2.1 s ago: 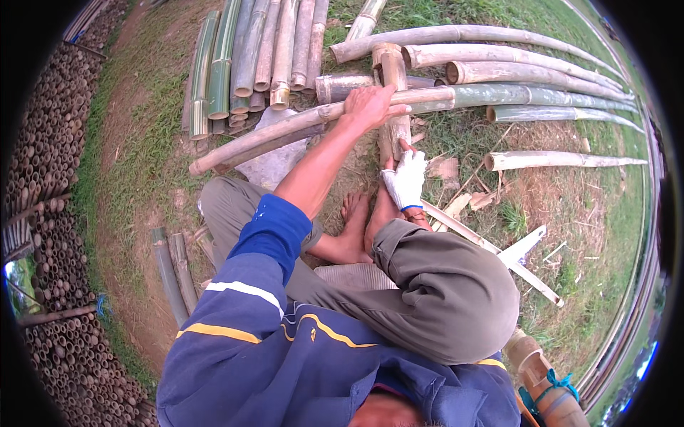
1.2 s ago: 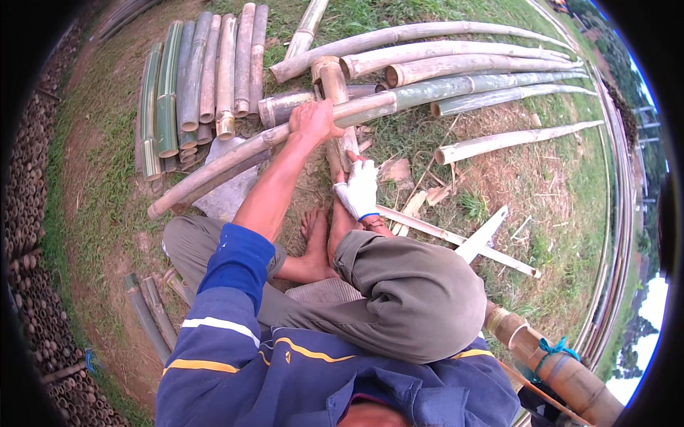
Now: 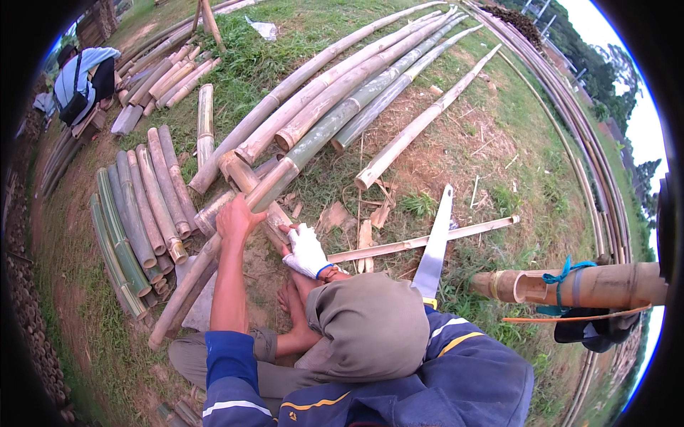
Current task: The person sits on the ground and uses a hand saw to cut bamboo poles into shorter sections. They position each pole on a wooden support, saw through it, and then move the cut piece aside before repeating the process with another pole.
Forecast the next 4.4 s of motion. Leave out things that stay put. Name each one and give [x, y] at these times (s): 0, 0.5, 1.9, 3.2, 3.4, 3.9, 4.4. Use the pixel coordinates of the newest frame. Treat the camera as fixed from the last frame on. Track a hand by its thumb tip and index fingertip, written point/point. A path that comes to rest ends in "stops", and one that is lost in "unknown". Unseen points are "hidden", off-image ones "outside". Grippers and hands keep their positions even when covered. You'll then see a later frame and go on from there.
long green bamboo pole: [299, 156] [300, 156] [299, 156] [300, 155] [300, 154] [299, 158] [279, 179]
thin tan bamboo measuring stick: [216, 241] [216, 242] [212, 246] [213, 245] [213, 243] [204, 260] [223, 272]
left hand: [265, 216]/[243, 200] [265, 217]/[243, 200] [265, 216]/[244, 203] [266, 216]/[243, 202] [266, 218]/[242, 200] [240, 236]/[224, 214] [224, 291]/[216, 271]

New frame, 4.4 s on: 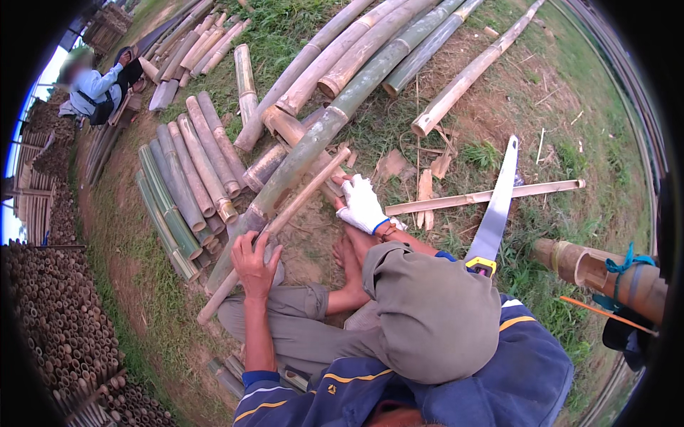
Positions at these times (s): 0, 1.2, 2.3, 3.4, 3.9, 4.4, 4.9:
long green bamboo pole: [326, 129] [334, 112] [342, 109] stops
thin tan bamboo measuring stick: [271, 231] [408, 80] [405, 60] [412, 59] [419, 55] stops
left hand: [273, 249]/[263, 230] [280, 152]/[270, 150] [289, 149]/[285, 155] stops
right hand: [340, 203]/[337, 179] [389, 88]/[394, 95] [387, 55]/[406, 67] [391, 60]/[402, 71] [397, 54]/[414, 65] [390, 51]/[402, 59] [392, 54]/[396, 61]

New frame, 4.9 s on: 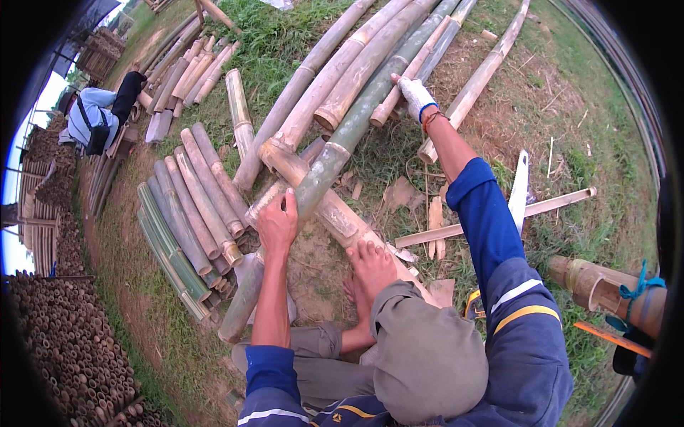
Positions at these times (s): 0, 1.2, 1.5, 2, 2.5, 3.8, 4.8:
thin tan bamboo measuring stick: [413, 68] [415, 69] [414, 70] [413, 73] [411, 73] [394, 93] [395, 91]
right hand: [390, 71]/[394, 78] [389, 78]/[400, 80] [389, 81]/[399, 83] [389, 83]/[399, 86] [386, 82]/[395, 84] [367, 104]/[381, 101] [369, 102]/[380, 101]

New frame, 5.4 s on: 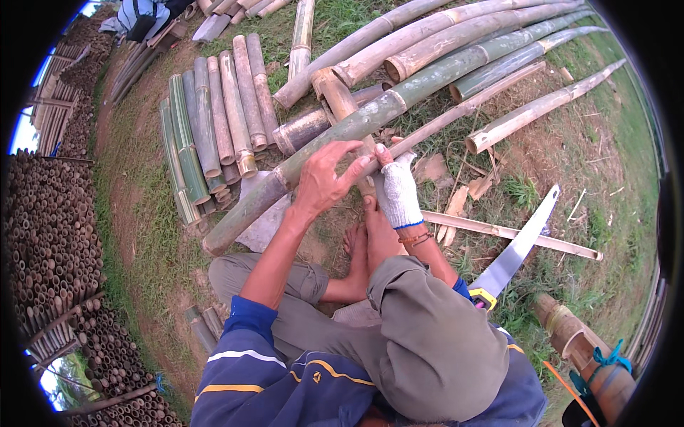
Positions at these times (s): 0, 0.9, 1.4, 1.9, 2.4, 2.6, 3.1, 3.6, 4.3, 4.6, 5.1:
long green bamboo pole: [389, 106] [389, 106] [389, 106] [389, 106] [411, 90] [412, 90] [399, 99] [373, 118] stops
thin tan bamboo measuring stick: [447, 117] [285, 177] [290, 166] [296, 161] [298, 164] [297, 163] [263, 190] [240, 215] [240, 205] stops
hand saw with yellow and black handle: [511, 258] [511, 258] [511, 258] [511, 258] [511, 258] [511, 258] [511, 258] [511, 258] [511, 258] [556, 234] [592, 263]
left hand: [364, 161]/[359, 143] [204, 242]/[197, 242] [202, 239]/[196, 238] [328, 164]/[304, 122] [367, 146]/[358, 109] [364, 144]/[355, 104] [319, 176]/[316, 137] [312, 188]/[303, 152] [327, 170]/[312, 146] stops
right hand: [380, 146]/[392, 137] [368, 118]/[363, 115] [399, 108]/[416, 91] [360, 144]/[345, 118] [403, 135]/[401, 108] [428, 157]/[426, 132] [431, 211]/[433, 189] [376, 199]/[385, 195] [396, 104]/[425, 83] [380, 107]/[422, 77] [361, 131]/[419, 90]

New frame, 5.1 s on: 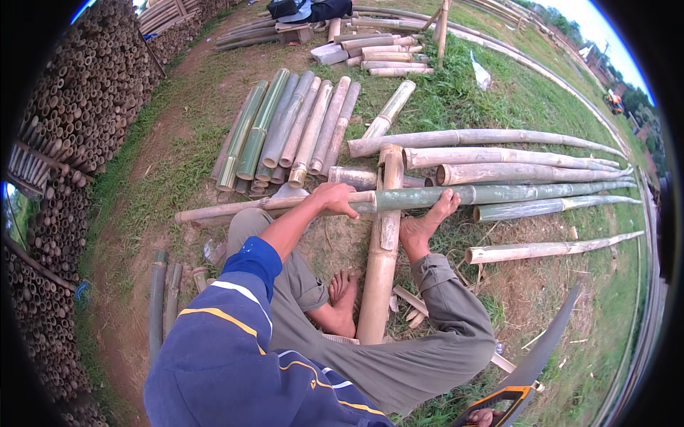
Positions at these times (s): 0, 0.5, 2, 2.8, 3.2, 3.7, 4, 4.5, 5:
thin tan bamboo measuring stick: [273, 203] [278, 201] [277, 206] [276, 202] [268, 200] [278, 197] stops
hand saw with yellow and black handle: [534, 361] [387, 209] [387, 286] [376, 186] [385, 272] [387, 264] [385, 183] [381, 198] [406, 252]
left hand: [355, 220]/[351, 197] [358, 219]/[354, 197] [356, 223]/[351, 195] [359, 218]/[350, 193] [353, 192]/[345, 178] [348, 221]/[348, 193] [356, 217]/[356, 190] [352, 217]/[352, 191] [358, 223]/[356, 199]
right hand: [398, 200]/[452, 192] [382, 286]/[407, 260] [376, 287]/[392, 262] [377, 240]/[389, 224] [384, 334]/[397, 308] [381, 294]/[396, 273] [390, 230]/[397, 217] [384, 262]/[394, 239] [398, 324]/[408, 307]

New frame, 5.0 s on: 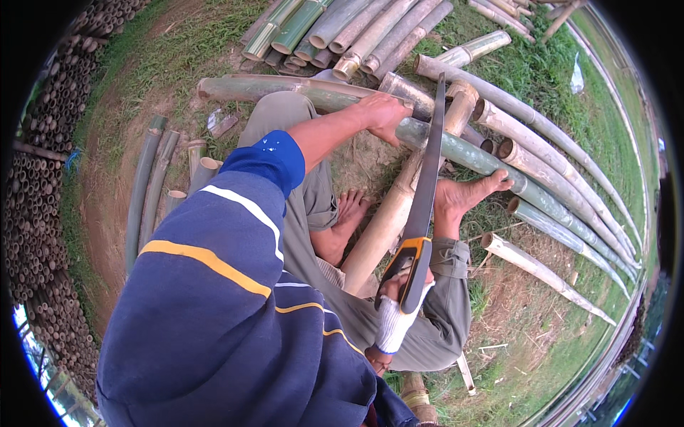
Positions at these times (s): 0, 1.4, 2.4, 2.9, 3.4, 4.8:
long green bamboo pole: [460, 151] [466, 151] [461, 151] [467, 159] [472, 159] [466, 154]
thin tan bamboo measuring stick: [315, 83] [321, 81] [320, 85] [326, 86] [336, 85] [322, 85]
hand saw with yellow and black handle: [425, 192] [442, 115] [422, 162] [410, 226] [414, 233] [438, 126]
right hand: [392, 274]/[409, 261] [411, 177]/[439, 159] [397, 231]/[424, 209] [381, 300]/[403, 282] [384, 300]/[404, 283] [406, 189]/[434, 173]

